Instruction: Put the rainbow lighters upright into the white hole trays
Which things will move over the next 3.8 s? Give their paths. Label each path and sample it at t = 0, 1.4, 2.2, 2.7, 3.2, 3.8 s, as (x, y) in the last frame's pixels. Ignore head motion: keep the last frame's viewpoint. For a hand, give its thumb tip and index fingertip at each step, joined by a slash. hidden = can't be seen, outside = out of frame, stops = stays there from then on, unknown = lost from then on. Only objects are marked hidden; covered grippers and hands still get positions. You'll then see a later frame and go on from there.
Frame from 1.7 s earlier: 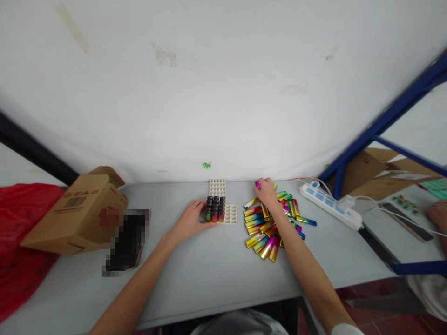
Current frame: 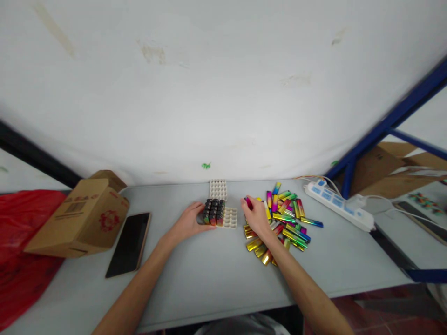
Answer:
magenta-gold rainbow lighter: (249, 204) (232, 206) (229, 206) stops
blue-gold rainbow lighter: (277, 188) (277, 188) (278, 186) (274, 190) (252, 194) (248, 207)
right hand: (240, 198)/(246, 210) (230, 208)/(231, 212) (270, 193)/(272, 189) (274, 192)/(270, 189) (248, 194)/(250, 192) (237, 202)/(248, 214)

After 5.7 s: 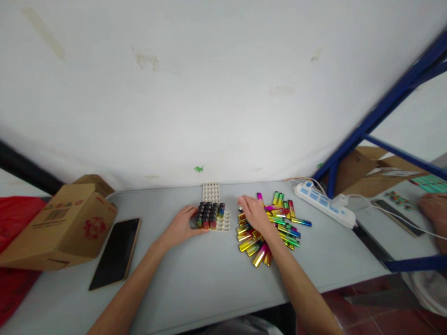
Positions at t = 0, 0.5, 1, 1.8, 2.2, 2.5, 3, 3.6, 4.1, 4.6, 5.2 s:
silver-gold rainbow lighter: hidden (257, 205) (245, 201) (238, 210) (238, 206) (229, 213) (221, 218) stops
magenta-gold rainbow lighter: (260, 198) (260, 198) (260, 198) (260, 198) (260, 198) (260, 198) (260, 198) (260, 198) (257, 192) (252, 198) (244, 207)
right hand: (238, 200)/(238, 208) (253, 206)/(252, 203) (240, 199)/(239, 201) (229, 208)/(239, 218) (230, 204)/(234, 212) (225, 212)/(234, 220) (219, 220)/(227, 224) (261, 202)/(260, 195) (255, 196)/(255, 190) unknown

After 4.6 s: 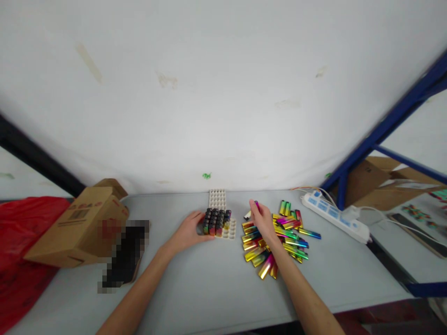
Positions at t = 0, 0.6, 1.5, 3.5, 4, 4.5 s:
magenta-gold rainbow lighter: (259, 205) (250, 213) (237, 223) (226, 227) stops
green-gold rainbow lighter: (282, 207) (282, 207) (282, 207) hidden (250, 216) (248, 219)

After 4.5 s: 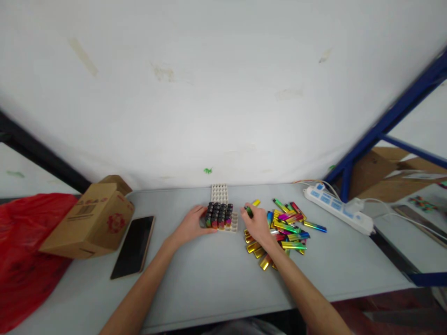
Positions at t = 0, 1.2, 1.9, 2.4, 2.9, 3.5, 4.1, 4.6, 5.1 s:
green-gold rainbow lighter: (249, 212) (230, 222) (227, 224) stops
blue-gold rainbow lighter: (270, 218) hidden hidden (263, 212) (261, 199) (251, 208) (248, 203) (238, 209) (235, 212)
right hand: (240, 207)/(246, 217) (227, 228)/(230, 227) (259, 200)/(261, 206) (261, 214)/(263, 207) (254, 196)/(254, 204) (244, 204)/(248, 213) (242, 203)/(241, 209) (234, 210)/(241, 216) (245, 207)/(245, 205)

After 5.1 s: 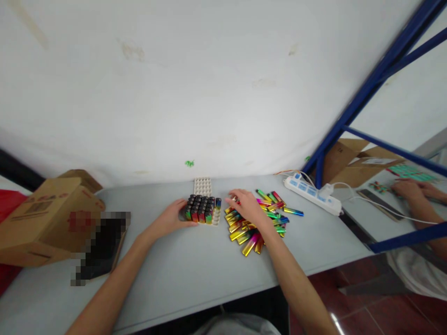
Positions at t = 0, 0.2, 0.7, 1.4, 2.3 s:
right hand: (228, 198)/(228, 196) (247, 191)/(243, 186) (237, 194)/(238, 192) (228, 192)/(238, 204) (224, 198)/(228, 207)

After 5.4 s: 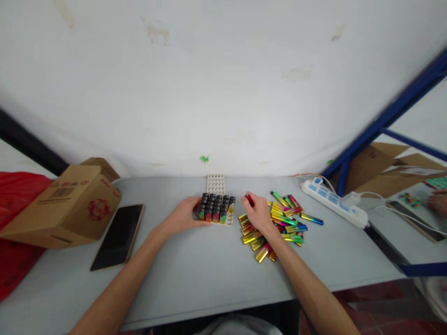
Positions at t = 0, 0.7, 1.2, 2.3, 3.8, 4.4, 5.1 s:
red-gold rainbow lighter: (250, 200) (241, 207) (233, 208) (231, 210) (231, 210) (231, 210) hidden
blue-gold rainbow lighter: hidden hidden hidden (258, 190) (252, 200) (242, 207) (230, 209)
right hand: (241, 196)/(247, 207) (232, 210)/(235, 214) (228, 214)/(236, 216) (258, 190)/(257, 190) (243, 195)/(247, 204) (236, 210)/(243, 219) (250, 197)/(253, 201)

